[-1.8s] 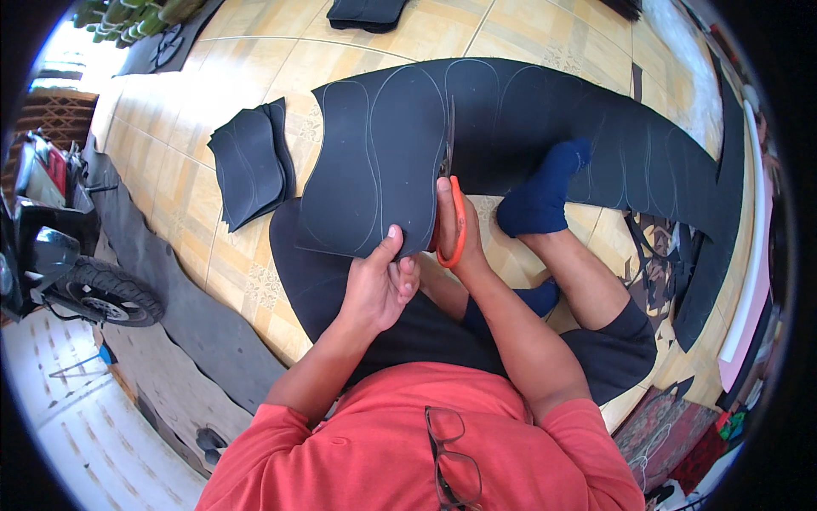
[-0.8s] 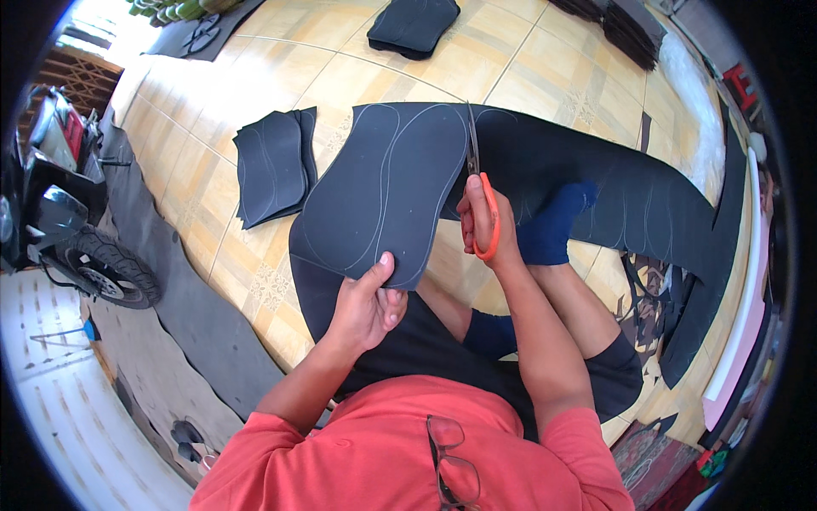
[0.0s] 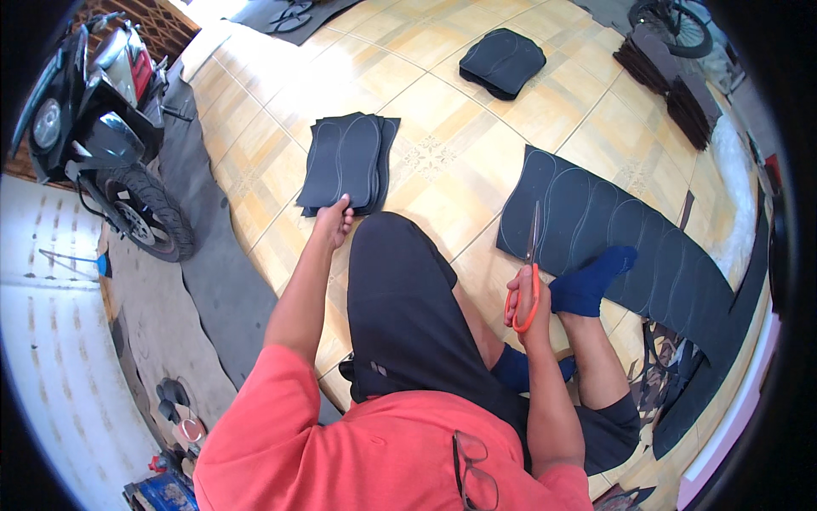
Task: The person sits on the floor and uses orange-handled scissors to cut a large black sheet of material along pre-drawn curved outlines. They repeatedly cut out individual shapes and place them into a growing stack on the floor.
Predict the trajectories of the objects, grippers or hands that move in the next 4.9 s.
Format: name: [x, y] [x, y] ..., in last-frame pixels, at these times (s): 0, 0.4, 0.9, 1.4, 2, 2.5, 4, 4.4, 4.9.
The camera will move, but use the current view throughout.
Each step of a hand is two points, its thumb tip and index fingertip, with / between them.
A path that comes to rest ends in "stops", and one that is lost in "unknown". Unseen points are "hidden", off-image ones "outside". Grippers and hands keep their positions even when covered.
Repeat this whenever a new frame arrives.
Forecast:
orange-handled scissors: [531, 268] [529, 300] [534, 310] [512, 314] [511, 287] [515, 278] [526, 269] [534, 260] [550, 242]
large black sheet with drawn outlines: [619, 236] [619, 236] [656, 262] [609, 249] [599, 250] [599, 241] [624, 241] [623, 237] [630, 236]
left hand: [347, 193]/[347, 204] [380, 185]/[371, 194] [508, 231]/[504, 236] [487, 210]/[482, 217] [495, 234]/[495, 228] [496, 237]/[497, 236] [485, 261]/[492, 250] [482, 259]/[486, 249] [476, 258]/[482, 247]
right hand: [528, 267]/[512, 289] [524, 301]/[510, 320] [529, 313]/[513, 329] [519, 303]/[489, 329] [516, 277]/[491, 304] [518, 273]/[497, 299] [514, 266]/[504, 269] [538, 250]/[513, 268] [551, 231]/[526, 258]

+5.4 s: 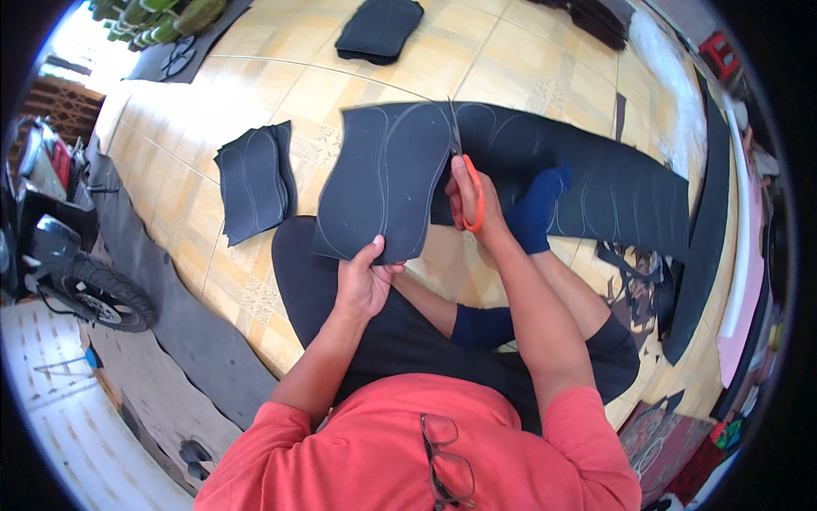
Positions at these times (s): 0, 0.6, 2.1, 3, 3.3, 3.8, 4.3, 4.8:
orange-handled scissors: [462, 164] [466, 166] [472, 282] [443, 265] [445, 262] [435, 244] stops
large black sheet with drawn outlines: [568, 160] [549, 165] [574, 176] [498, 173] stops
black cut piece with sole outlines: [384, 181] [310, 162] [253, 181] stops
left hand: [377, 236]/[383, 224] [311, 214]/[312, 200] [413, 179]/[412, 182] [399, 190]/[401, 183] [400, 190]/[401, 184] [401, 193]/[403, 187] [401, 199]/[403, 194] [402, 211]/[409, 224]
right hand: [460, 157]/[451, 193] [460, 160]/[454, 194] [467, 291]/[456, 308] [445, 251]/[433, 292] [446, 251]/[434, 290] [434, 236]/[425, 273] [433, 232]/[424, 265] [425, 237]/[418, 259]

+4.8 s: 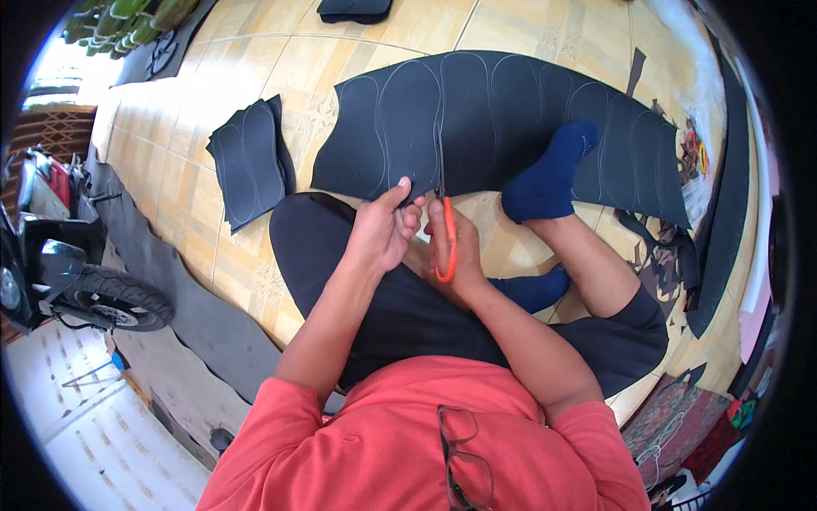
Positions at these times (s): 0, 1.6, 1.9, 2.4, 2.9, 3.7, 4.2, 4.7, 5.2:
orange-handled scissors: [443, 207] [475, 175] [475, 147] [459, 140] [474, 220] [487, 234] [484, 236] [452, 240] [436, 213]
large black sheet with drawn outlines: [504, 125] [552, 124] [556, 116] [530, 128] [530, 128] [592, 135] [518, 139] [489, 122] [479, 122]
black cut piece with sole outlines: hidden [373, 172] [367, 176] [319, 180] [244, 167] stops
left hand: [405, 179]/[413, 192] [384, 240]/[398, 252] [372, 245]/[387, 258] [321, 241]/[336, 247] [261, 199]/[267, 212] [439, 157]/[431, 161] [344, 141]/[342, 144] [398, 154]/[398, 150] [399, 162]/[397, 153]
right hand: [433, 205]/[428, 230] [472, 163]/[461, 201] [470, 140]/[457, 177] [457, 134]/[453, 178] [471, 224]/[470, 251] [476, 243]/[477, 263] [474, 242]/[470, 264] [450, 231]/[441, 271] [433, 204]/[427, 243]

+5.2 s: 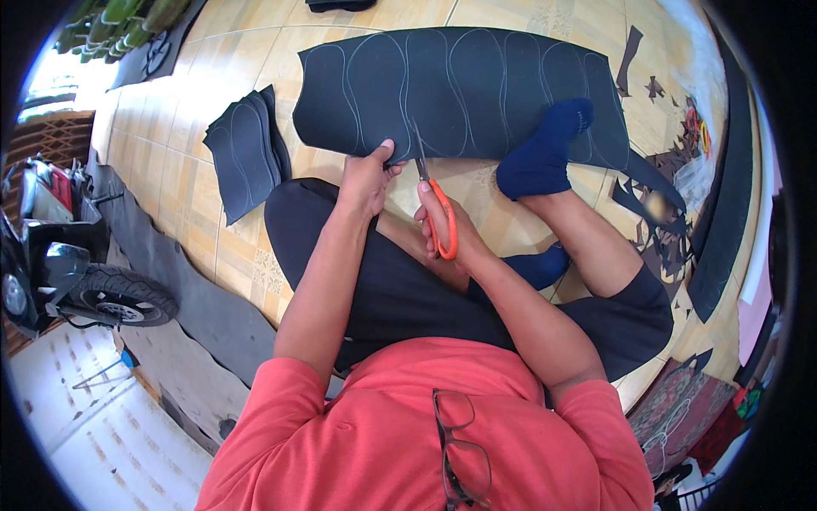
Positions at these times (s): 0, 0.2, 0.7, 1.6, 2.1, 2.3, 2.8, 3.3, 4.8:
orange-handled scissors: [429, 192] [432, 193] [431, 185] [427, 202] [426, 162] [426, 157] [431, 125] [429, 93] [483, 215]
large black sheet with drawn outlines: [460, 95] [457, 95] [448, 94] [482, 82] [492, 83] [493, 81] [503, 77] [508, 76] [515, 95]
black cut piece with sole outlines: hidden hidden hidden [357, 123] [354, 133] [352, 132] [352, 130] [345, 130] [243, 156]
left hand: [391, 143]/[389, 135] [390, 145]/[390, 139] [392, 149]/[394, 148] [371, 181]/[377, 176] [367, 188]/[374, 181] [364, 189]/[371, 182] [358, 189]/[364, 182] [350, 193]/[357, 183] [342, 145]/[338, 145]
right hand: [424, 183]/[422, 223] [427, 189]/[431, 225] [424, 183]/[428, 214] [412, 179]/[407, 191] [417, 152]/[408, 170] [421, 144]/[409, 175] [422, 116]/[420, 158] [422, 85]/[425, 128] [478, 222]/[476, 244]

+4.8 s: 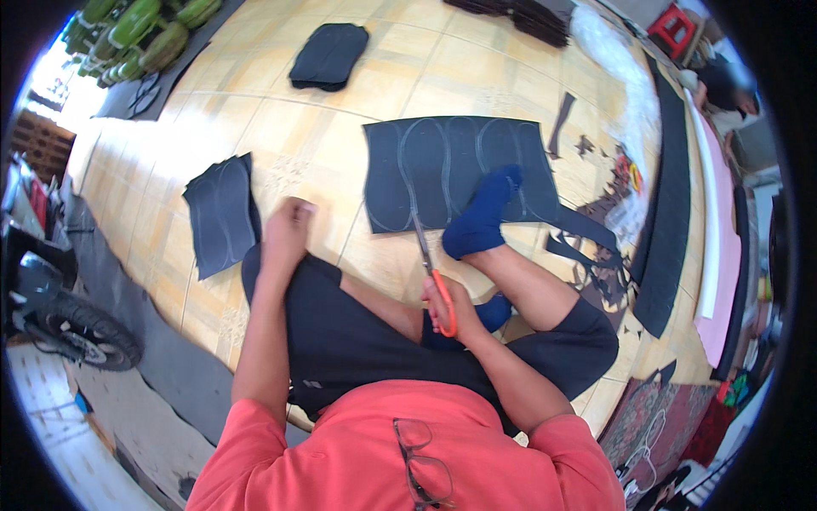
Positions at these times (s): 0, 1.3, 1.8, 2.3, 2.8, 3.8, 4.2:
orange-handled scissors: [431, 273] [409, 273] [399, 249] [398, 242] [399, 236] [395, 209] [397, 195]
large black sheet with drawn outlines: [457, 171] [401, 169] [399, 169] [398, 171] [392, 173] [433, 160] [437, 157]
left hand: [312, 214]/[308, 214] [365, 209]/[371, 213] [365, 216]/[372, 220] [365, 219]/[369, 223] [349, 212]/[353, 214] [351, 230]/[357, 230] [348, 233]/[351, 230]
right hand: [427, 279]/[426, 300] [410, 267]/[404, 302] [397, 243]/[393, 276] [395, 235]/[393, 269] [391, 232]/[392, 263] [388, 199]/[380, 230] [390, 187]/[385, 222]

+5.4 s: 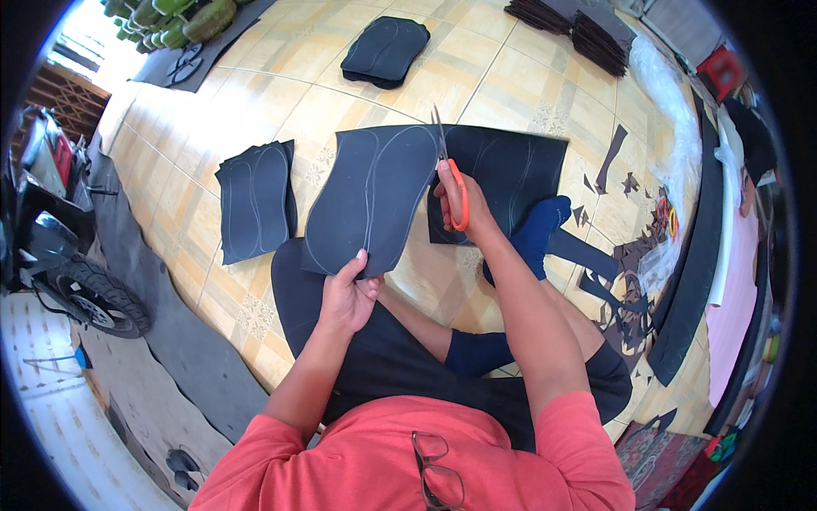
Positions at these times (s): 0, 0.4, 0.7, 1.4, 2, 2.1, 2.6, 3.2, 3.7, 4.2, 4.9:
orange-handled scissors: [448, 166] [455, 211] [473, 286] [491, 313] [489, 310] [489, 308] [497, 308] [499, 313] [500, 310] [505, 320] [492, 354]
large black sheet with drawn outlines: [502, 172] [502, 172] [502, 172] [504, 187] [466, 106] [454, 116] [475, 210] [475, 223] [469, 244] [474, 270] [483, 282]
black cut piece with sole outlines: [370, 199] [249, 175] [255, 198] [255, 207] stops
left hand: [360, 250]/[364, 246] [257, 216]/[260, 217] [255, 232]/[260, 243] [446, 199]/[433, 198] [368, 157]/[364, 135] [351, 169]/[344, 145] [362, 230]/[355, 196] [366, 236]/[362, 204] [383, 257]/[381, 226] [386, 257]/[381, 212] [400, 276]/[395, 235]
right hand: [442, 163]/[441, 199] [452, 210]/[449, 241] [466, 291]/[460, 312] [478, 321]/[474, 335] [480, 319]/[476, 328] [477, 320]/[475, 321] [481, 320]/[479, 316] [488, 327]/[489, 341] [492, 321]/[483, 328] [485, 323]/[479, 332] [485, 315]/[477, 309]

